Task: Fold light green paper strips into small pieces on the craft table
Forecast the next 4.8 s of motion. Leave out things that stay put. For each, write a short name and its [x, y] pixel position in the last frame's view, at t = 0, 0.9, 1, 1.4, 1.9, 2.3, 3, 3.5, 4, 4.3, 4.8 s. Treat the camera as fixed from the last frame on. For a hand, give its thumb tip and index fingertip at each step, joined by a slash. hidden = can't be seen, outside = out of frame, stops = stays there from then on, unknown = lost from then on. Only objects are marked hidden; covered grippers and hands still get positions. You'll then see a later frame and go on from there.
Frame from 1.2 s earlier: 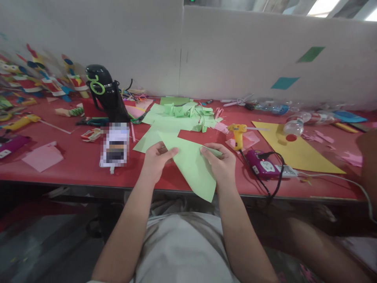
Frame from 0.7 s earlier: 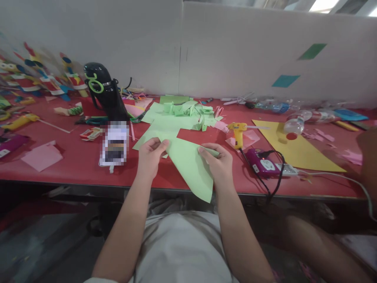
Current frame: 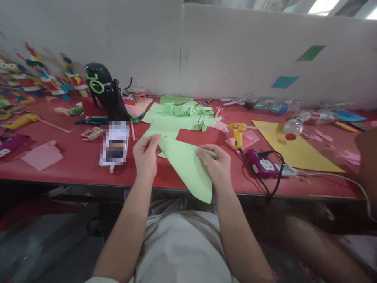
light green paper sheet with a diagonal edge: [190, 164] [191, 163] [190, 163] [187, 164] [187, 165] [187, 166] [194, 157] [194, 157] [194, 156] [195, 155] [197, 152]
left hand: [159, 135]/[160, 137] [170, 140]/[169, 152] [168, 139]/[167, 151] [161, 136]/[161, 141] [157, 137]/[152, 135] [155, 135]/[151, 134] [179, 146]/[178, 143] [184, 150]/[181, 157] [184, 149]/[177, 164] [187, 153]/[182, 160] [187, 153]/[184, 160]
right hand: [197, 150]/[200, 149] [200, 147]/[202, 147] [200, 147]/[202, 147] [197, 149]/[199, 147] [196, 150]/[199, 149] [196, 151]/[199, 149] [206, 145]/[209, 145] [207, 144]/[210, 144] [210, 144]/[213, 143] [213, 143]/[215, 143] [215, 143]/[218, 143]

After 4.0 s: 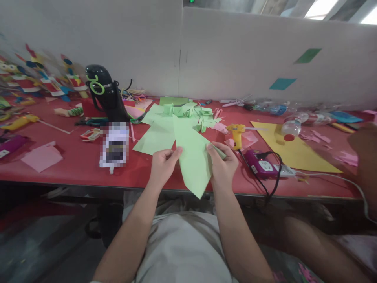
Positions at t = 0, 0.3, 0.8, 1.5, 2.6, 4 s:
light green paper sheet with a diagonal edge: [193, 157] [195, 156] [196, 153] [197, 150] [184, 159] [186, 157]
left hand: [183, 149]/[176, 165] [187, 154]/[182, 161] [186, 154]/[184, 161] [186, 155]/[184, 157] [175, 141]/[179, 144] [175, 146]/[172, 149]
right hand: [209, 145]/[212, 144] [212, 144]/[215, 144] [214, 144]/[217, 144] [216, 144]/[220, 143] [187, 139]/[186, 145] [197, 125]/[199, 132]

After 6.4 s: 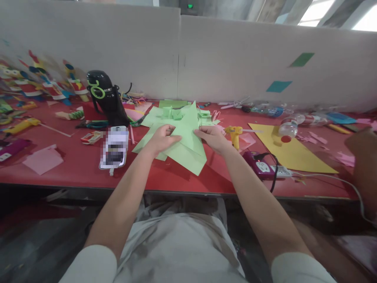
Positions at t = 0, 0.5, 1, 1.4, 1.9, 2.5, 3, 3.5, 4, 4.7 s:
light green paper sheet with a diagonal edge: [188, 142] [192, 166] [192, 162] [188, 160] [190, 156] [179, 129] [178, 130] [180, 132] [188, 137] [186, 160]
left hand: [184, 136]/[179, 131] [182, 140]/[179, 137] [179, 139]/[176, 137] [174, 136]/[171, 134] [182, 149]/[183, 145] [181, 140]/[176, 137] [173, 133]/[168, 132] [167, 128]/[161, 131] [171, 134]/[170, 131] [186, 147]/[186, 148]
right hand: [193, 130]/[198, 138] [183, 144]/[185, 149] [183, 146]/[185, 150] [185, 148]/[189, 150] [193, 143]/[193, 138] [190, 131]/[192, 131] [191, 132]/[191, 135] [191, 135]/[193, 137] [200, 131]/[201, 127] [187, 145]/[184, 143]

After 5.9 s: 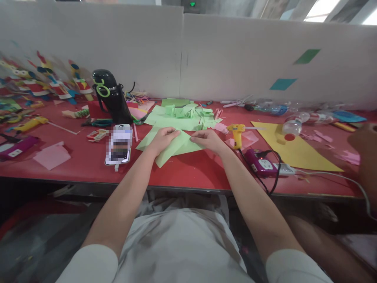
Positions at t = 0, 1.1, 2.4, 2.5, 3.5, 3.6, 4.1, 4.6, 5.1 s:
light green paper sheet with a diagonal edge: [178, 145] [179, 150] [179, 151] [179, 151] [179, 152] [179, 151] [181, 154] [181, 145] [186, 136]
left hand: [183, 132]/[178, 137] [185, 137]/[182, 138] [185, 137]/[183, 136] [185, 137]/[183, 136] [186, 138]/[184, 137] [185, 138]/[184, 137] [188, 140]/[186, 139] [183, 134]/[180, 136] [178, 134]/[176, 136]
right hand: [190, 139]/[190, 140] [188, 142]/[189, 144] [188, 143]/[189, 144] [188, 144]/[189, 144] [188, 142]/[189, 145] [188, 142]/[189, 145] [188, 142]/[190, 146] [192, 135]/[194, 139] [197, 130]/[198, 134]

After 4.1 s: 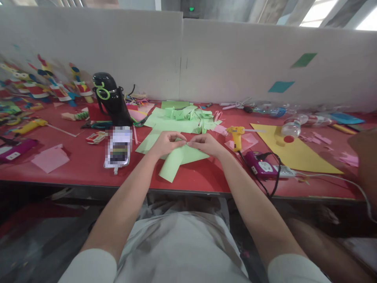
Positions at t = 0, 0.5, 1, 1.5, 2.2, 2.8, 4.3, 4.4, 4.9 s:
light green paper sheet with a diagonal edge: [180, 156] [181, 147] [185, 139] [188, 136] [191, 152] [190, 163] [194, 152] [195, 151] [196, 130]
left hand: [188, 142]/[186, 141] [183, 136]/[179, 138] [178, 136]/[176, 138] [174, 136]/[173, 139] [176, 138]/[173, 141] [180, 142]/[178, 146] [174, 145]/[174, 146] [172, 145]/[172, 146] [179, 140]/[181, 128]
right hand: [187, 144]/[190, 148] [192, 137]/[193, 141] [196, 132]/[198, 136] [201, 130]/[202, 133] [200, 131]/[196, 135] [191, 148]/[195, 151] [195, 139]/[194, 142] [198, 137]/[197, 140] [208, 124]/[208, 126]

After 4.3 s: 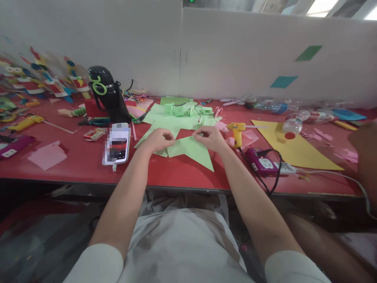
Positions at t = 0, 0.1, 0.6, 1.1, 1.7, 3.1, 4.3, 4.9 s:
light green paper sheet with a diagonal edge: [193, 149] [195, 148] [196, 127] [185, 136] [186, 156] [183, 145] [186, 155] [188, 156]
left hand: [173, 142]/[173, 143] [171, 142]/[171, 143] [178, 137]/[181, 125] [179, 134]/[181, 122] [182, 137]/[180, 136] [179, 142]/[172, 121] [184, 145]/[187, 138] [185, 145]/[188, 138]
right hand: [194, 136]/[194, 139] [197, 134]/[197, 137] [208, 120]/[208, 122] [192, 133]/[192, 130] [185, 139]/[186, 142] [188, 137]/[186, 131] [193, 137]/[196, 140] [193, 138]/[197, 140]

